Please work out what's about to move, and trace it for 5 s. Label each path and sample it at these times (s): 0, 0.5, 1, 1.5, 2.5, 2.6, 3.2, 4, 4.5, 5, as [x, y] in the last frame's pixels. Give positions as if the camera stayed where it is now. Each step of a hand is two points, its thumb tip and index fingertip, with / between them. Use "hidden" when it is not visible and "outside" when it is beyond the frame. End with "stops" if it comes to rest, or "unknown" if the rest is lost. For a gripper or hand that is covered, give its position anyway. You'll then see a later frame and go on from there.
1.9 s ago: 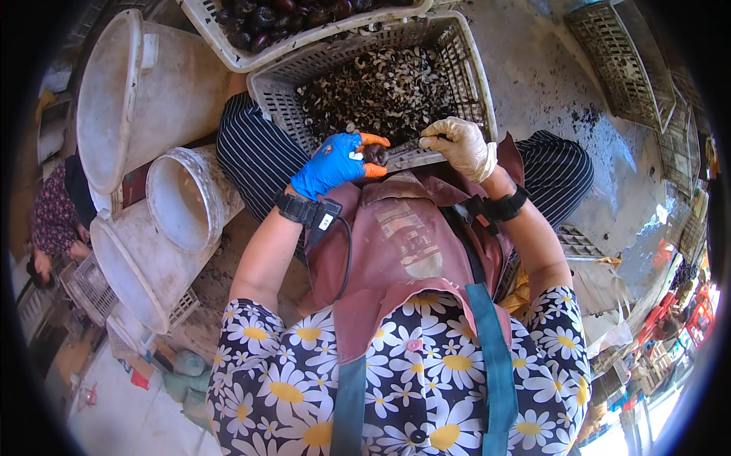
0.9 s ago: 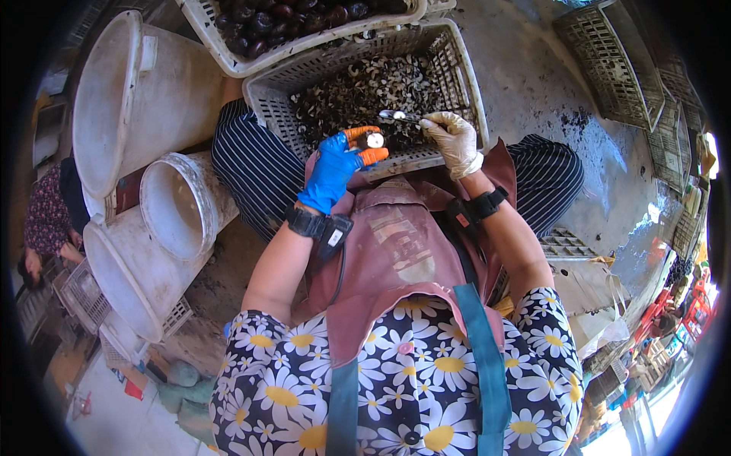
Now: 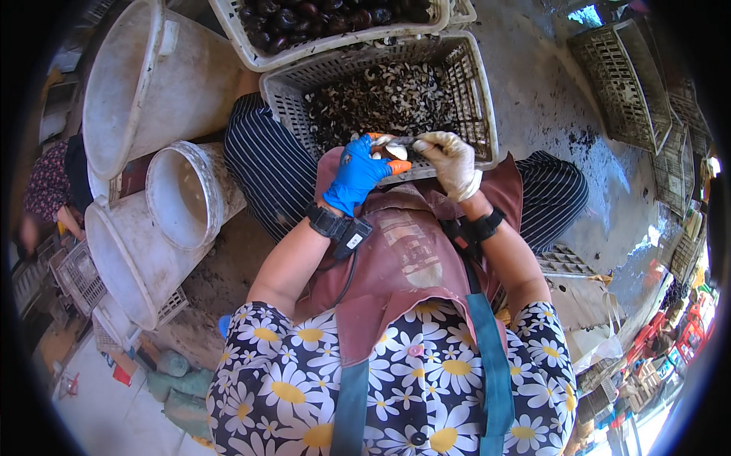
small metal peeler: [400, 141] [430, 128] [412, 128] [407, 131] [411, 136] [403, 139] [400, 141] [399, 143] [413, 124] [394, 145]
left hand: [406, 166]/[399, 142] [402, 163]/[398, 141] [382, 146]/[391, 128] [382, 147]/[395, 137] [375, 153]/[395, 146] [375, 153]/[396, 146] [383, 153]/[395, 143] [395, 155]/[367, 113] [378, 144]/[392, 133] [382, 149]/[393, 141]
right hand: [421, 146]/[424, 139] [439, 137]/[442, 133] [426, 139]/[427, 132] [427, 139]/[428, 135] [424, 140]/[424, 137] [420, 141]/[420, 138] [416, 144]/[417, 140] [417, 144]/[416, 141] [430, 134]/[430, 131] [419, 149]/[423, 142]

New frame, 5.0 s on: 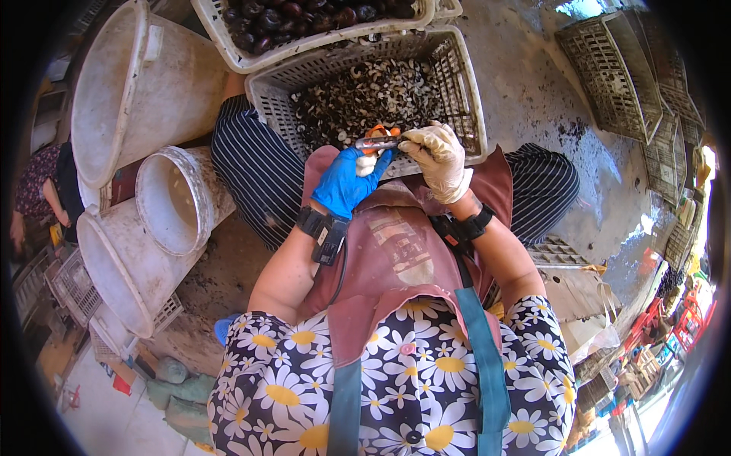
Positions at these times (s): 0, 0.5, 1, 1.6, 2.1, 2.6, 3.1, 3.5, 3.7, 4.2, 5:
small metal peeler: [380, 142] [382, 142] [395, 133] [384, 142] [401, 133] [403, 135] [390, 140] [410, 125] [405, 123] [409, 121] [395, 94]
water chestnut: [378, 137] [380, 141] [382, 148] [379, 150] [379, 150] [380, 153] [383, 152] [334, 121] [146, 73] hidden hidden
handful of peeled water chestnuts: [365, 165] [368, 169] [366, 171] [361, 172] [358, 173] [360, 173] [340, 161] [326, 153] [149, 96] hidden hidden
water chestnut: hidden hidden hidden hidden hidden hidden hidden hidden hidden [324, 22] [358, 87]
left hand: [369, 147]/[379, 139] [374, 148]/[380, 131] [379, 153]/[385, 139] [380, 155]/[383, 141] [375, 147]/[384, 137] [380, 153]/[376, 125] [383, 156]/[371, 120] [327, 126]/[335, 110] [124, 100]/[151, 70] [339, 26]/[324, 11] [369, 98]/[363, 72]
right hand: [405, 146]/[410, 138] [409, 144]/[413, 135] [414, 139]/[417, 134] [406, 145]/[409, 138] [415, 137]/[418, 132] [418, 137]/[418, 134] [412, 146]/[413, 142] [425, 133]/[425, 139] [421, 128]/[421, 132] [422, 130]/[422, 133] [414, 104]/[411, 111]

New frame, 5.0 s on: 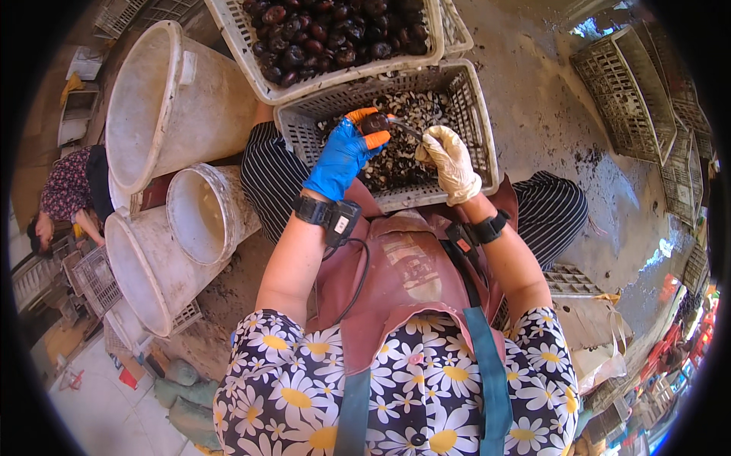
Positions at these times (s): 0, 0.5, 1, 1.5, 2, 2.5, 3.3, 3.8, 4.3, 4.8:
small metal peeler: [408, 129] [405, 155] [391, 178] [419, 157] [410, 160] [417, 156] [391, 158] [380, 157] [403, 171] [407, 181]
water chestnut: [373, 123] [389, 171] [390, 174] [391, 179] [389, 170] [384, 171] [391, 175] [382, 172] [370, 167] [378, 180]
left hand: [383, 133]/[379, 108] [404, 184]/[402, 162] [404, 190]/[400, 164] [404, 189]/[397, 168] [403, 184]/[397, 160] [398, 185]/[393, 161] [405, 191]/[398, 167] [394, 189]/[388, 171] [386, 181]/[379, 154] [388, 192]/[386, 167]
right hand: [425, 139]/[424, 146] [423, 161]/[425, 159] [412, 179]/[415, 174] [432, 167]/[436, 163] [426, 167]/[428, 165] [435, 164]/[436, 160] [410, 166]/[410, 166] [402, 165]/[402, 167] [424, 176]/[426, 174] [428, 178]/[431, 175]

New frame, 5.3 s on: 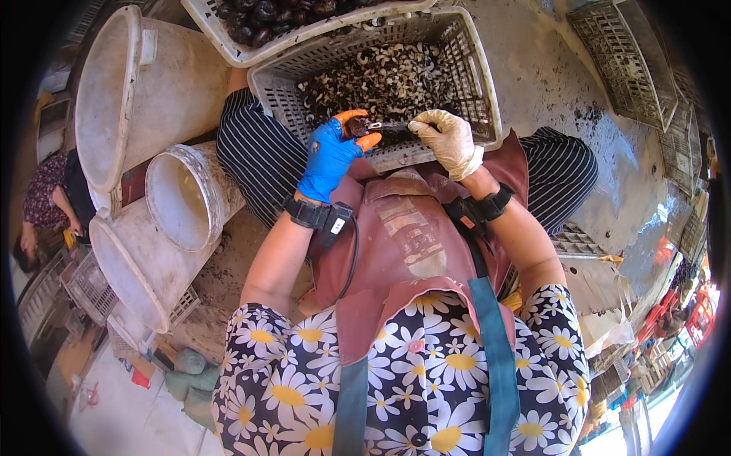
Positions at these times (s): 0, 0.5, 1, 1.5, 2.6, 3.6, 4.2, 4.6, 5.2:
small metal peeler: [391, 125] [393, 115] [391, 121] [383, 110] [381, 107] [389, 127] [387, 124] [416, 93] [412, 109]
water chestnut: [358, 127] [352, 118] [361, 130] [374, 126] [383, 127] [392, 133] [386, 138] [383, 122] [383, 136]
left hand: [378, 145]/[372, 120] [369, 129]/[359, 105] [378, 142]/[373, 118] [387, 138]/[384, 117] [395, 143]/[391, 120] [408, 150]/[401, 125] [402, 153]/[395, 127] [382, 125]/[389, 104] [377, 129]/[389, 117]
right hand: [413, 125]/[417, 124] [415, 121]/[416, 119] [416, 119]/[421, 114] [410, 117]/[414, 111] [406, 113]/[409, 110] [419, 124]/[421, 120] [416, 125]/[421, 119] [433, 106]/[434, 102] [425, 118]/[426, 112]

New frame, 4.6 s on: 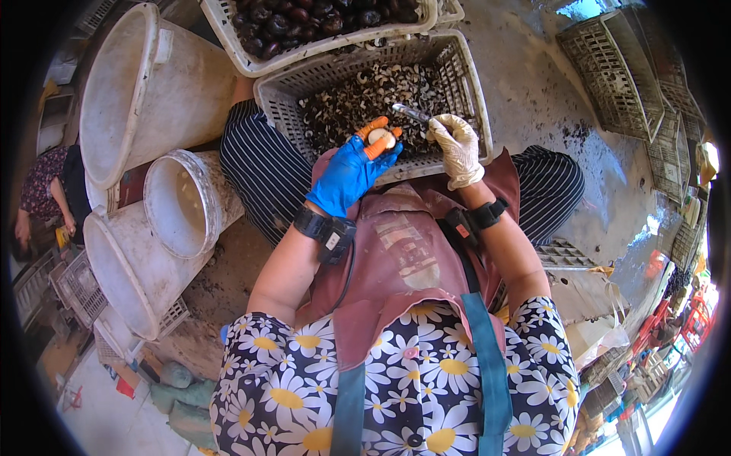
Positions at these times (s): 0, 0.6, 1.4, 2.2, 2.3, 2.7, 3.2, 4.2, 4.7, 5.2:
small metal peeler: [412, 113] [408, 128] [393, 136] [383, 147] [400, 135] [389, 142] [411, 152] [396, 134] [386, 144] [383, 146]
water chestnut: [382, 139] [381, 152] [378, 152] [387, 157] [383, 156] [383, 153] [391, 155] [384, 150] stops
left hand: [381, 141]/[387, 122] [376, 145]/[387, 134] [366, 147]/[384, 142] [381, 151]/[392, 145] [381, 150]/[391, 143] [386, 152]/[376, 129] [394, 159]/[383, 119] [379, 147]/[389, 138] [385, 154]/[393, 141] [383, 151]/[383, 140]
right hand: [428, 125]/[429, 122] [420, 137]/[422, 132] [411, 141]/[413, 136] [411, 144]/[414, 138] [414, 142]/[417, 136] [410, 146]/[413, 142] [415, 149]/[419, 149] [412, 140]/[413, 135] stops

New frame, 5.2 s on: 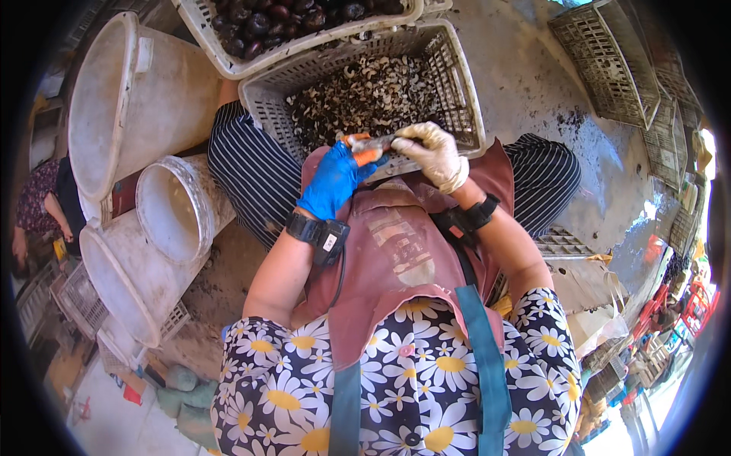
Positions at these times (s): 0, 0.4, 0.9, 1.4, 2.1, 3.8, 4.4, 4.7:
small metal peeler: [372, 144] [386, 131] [375, 143] [403, 119] [405, 114] [396, 128] [371, 122] [377, 117]
water chestnut: [370, 149] [369, 150] [375, 154] [338, 126] hidden hidden hidden hidden
water chestnut: hidden hidden hidden hidden [298, 19] [382, 153] [376, 145] [367, 147]
left hand: [372, 149]/[372, 137] [368, 151]/[371, 134] [373, 157]/[373, 135] [335, 87]/[351, 94] [315, 27]/[305, 11] [391, 166]/[390, 145] [385, 159]/[379, 135] [385, 160]/[378, 136]
right hand: [402, 141]/[404, 134] [402, 138]/[405, 132] [398, 144]/[400, 138] [419, 128]/[418, 131] [418, 124]/[417, 130] [409, 140]/[411, 138] [391, 131]/[387, 133] [397, 128]/[395, 128]

